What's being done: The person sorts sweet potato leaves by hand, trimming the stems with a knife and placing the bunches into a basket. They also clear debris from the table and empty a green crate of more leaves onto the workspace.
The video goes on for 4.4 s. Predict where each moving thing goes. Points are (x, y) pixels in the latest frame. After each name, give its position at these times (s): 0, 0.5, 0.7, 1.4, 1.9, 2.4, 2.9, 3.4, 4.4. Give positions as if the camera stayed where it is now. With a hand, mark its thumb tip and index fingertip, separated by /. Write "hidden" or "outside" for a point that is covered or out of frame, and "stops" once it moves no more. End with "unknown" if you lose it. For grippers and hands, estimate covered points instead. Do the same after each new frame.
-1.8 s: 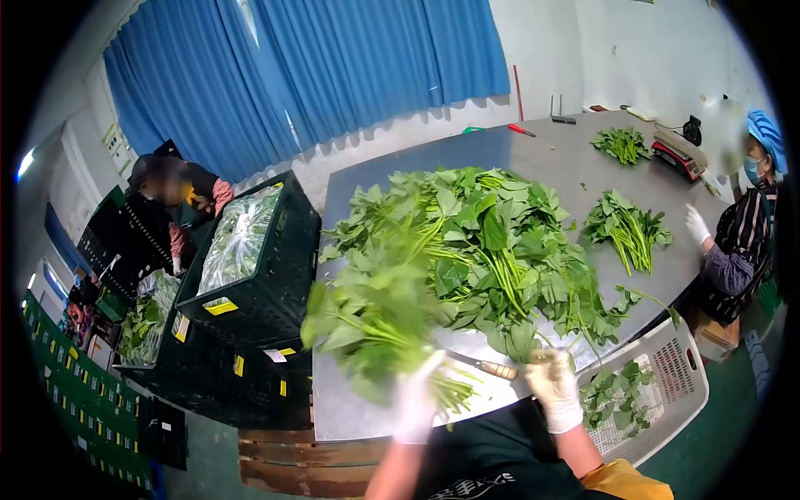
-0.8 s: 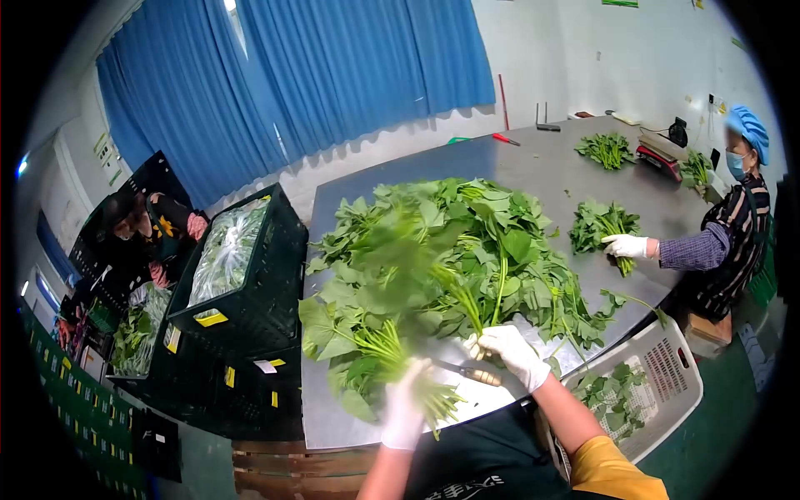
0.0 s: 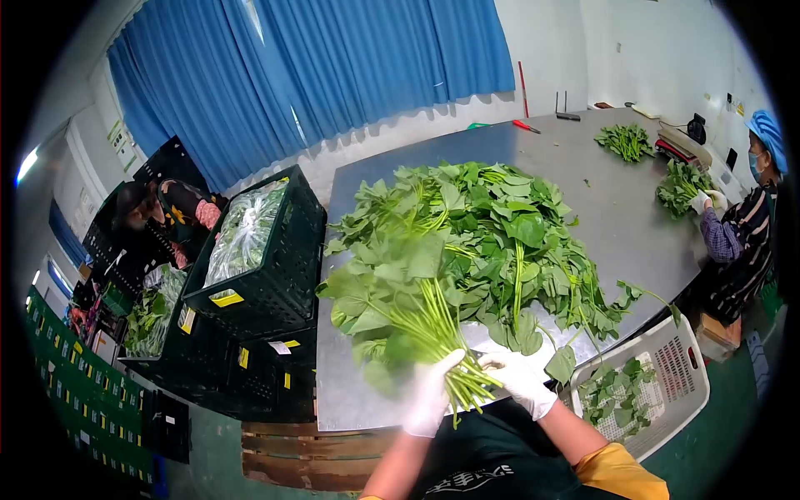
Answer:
large bunch of sweet potato leaves: (406, 322) (401, 327) (421, 321) (395, 325) (396, 328) (410, 322) (405, 318) (403, 321) (320, 341)
left hand: (460, 353)/(454, 341) (454, 354)/(448, 343) (475, 352)/(471, 346) (442, 359)/(437, 347) (447, 373)/(450, 347) (461, 356)/(454, 343) (454, 359)/(452, 345) (452, 366)/(444, 347) (366, 369)/(362, 361)
right hand: (480, 375)/(474, 370) (634, 348)/(613, 327) (495, 372)/(490, 366) (528, 318)/(528, 310) (490, 341)/(492, 344) (475, 370)/(475, 364) (510, 362)/(494, 362) (462, 381)/(462, 376) (408, 261)/(419, 258)

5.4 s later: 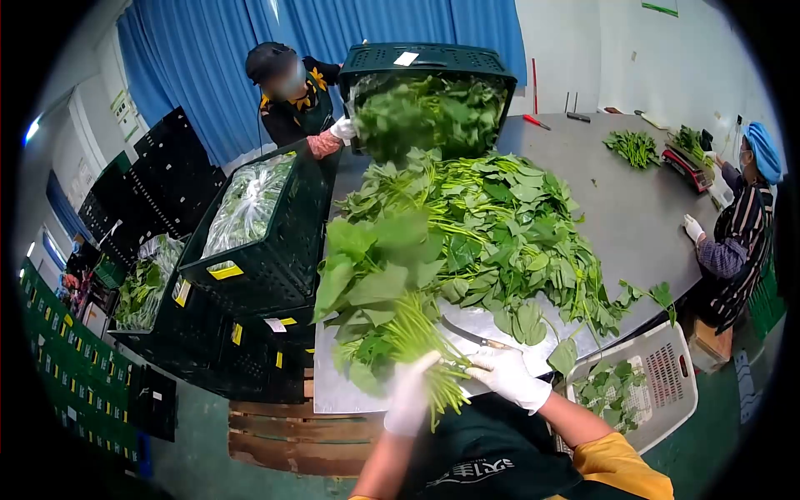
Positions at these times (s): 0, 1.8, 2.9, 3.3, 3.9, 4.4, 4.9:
large bunch of sweet potato leaves: (394, 319) (386, 310) (318, 331) (337, 321) (377, 314) (401, 317) (335, 315)
left hand: (437, 355)/(436, 344) (429, 354)/(424, 348) (365, 362)/(366, 356) (383, 354)/(381, 345) (418, 348)/(418, 335) (438, 355)/(432, 337) (375, 340)/(378, 332)
right hand: (470, 373)/(466, 366) (600, 350)/(592, 338) (426, 258)/(435, 254) (451, 294)/(462, 291) (453, 352)/(455, 338) (447, 342)/(442, 342) (657, 349)/(636, 320)

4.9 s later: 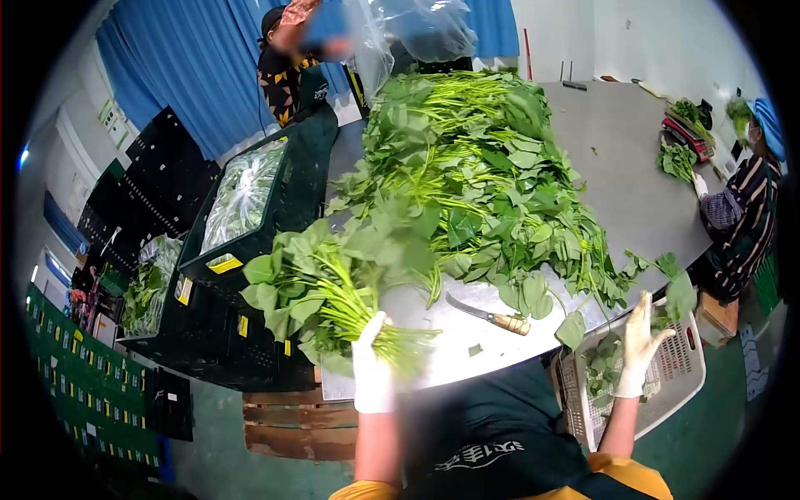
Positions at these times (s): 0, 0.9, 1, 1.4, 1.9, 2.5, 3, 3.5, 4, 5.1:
large bunch of sweet potato leaves: (335, 300) (419, 283) (418, 278) (354, 379) (452, 386) (563, 380) (573, 383) (521, 341) (451, 319) (503, 234)
curved knife with wooden handle: (489, 316) (489, 316) (489, 316) (489, 316) (512, 312) (605, 373) (652, 402) (601, 378) hidden hidden
left hand: (378, 323)/(380, 314) (434, 367)/(426, 352) (433, 371)/(434, 350) (409, 393)/(412, 387) (473, 352)/(470, 350) (623, 376)/(616, 370) (627, 369)/(625, 355) (598, 348)/(597, 344) (423, 271)/(407, 263) (585, 304)/(608, 273)
right hand: (666, 323)/(644, 293) (446, 359)/(441, 358) (446, 367)/(441, 365) (452, 380)/(438, 380) (526, 315)/(527, 307) (634, 380)/(641, 381) (647, 412)/(652, 411) (616, 391)/(618, 387) (506, 339)/(505, 319) (592, 279)/(599, 237)

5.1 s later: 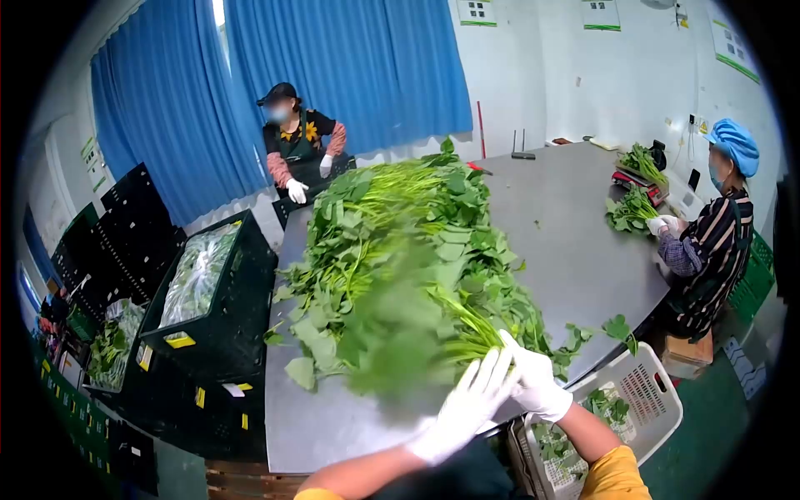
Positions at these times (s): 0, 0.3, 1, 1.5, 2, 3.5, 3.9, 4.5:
large bunch of sweet potato leaves: (419, 331) (534, 245) (552, 258) stops
small bunch of sweet potato leaves: hidden hidden hidden hidden (347, 354) (354, 386) (353, 383) (372, 378)
left hand: (493, 397)/(514, 368) (425, 438)/(418, 420) (395, 434)/(398, 417) (394, 434)/(402, 429) (351, 443)/(343, 425) (384, 414)/(382, 404) (378, 408)/(381, 405) (407, 413)/(410, 410)
right hand: (504, 371)/(509, 332) (563, 285)/(571, 263) (595, 372)/(599, 361) (520, 408)/(519, 398) (362, 376)/(362, 382) (441, 411)/(427, 402) (579, 391)/(563, 374) (425, 421)/(425, 421)

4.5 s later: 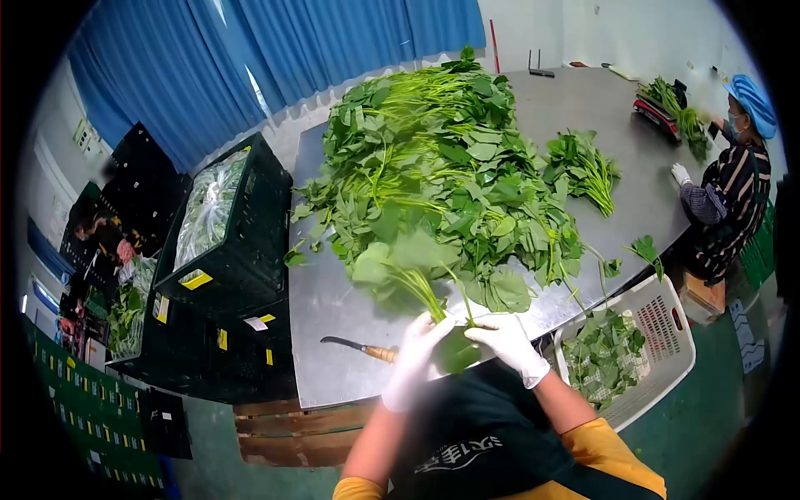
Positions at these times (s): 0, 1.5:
small bunch of sweet potato leaves: (412, 285) (302, 345)
left hand: (455, 323)/(456, 319) (338, 327)/(344, 315)
right hand: (470, 333)/(469, 333) (440, 299)/(443, 295)

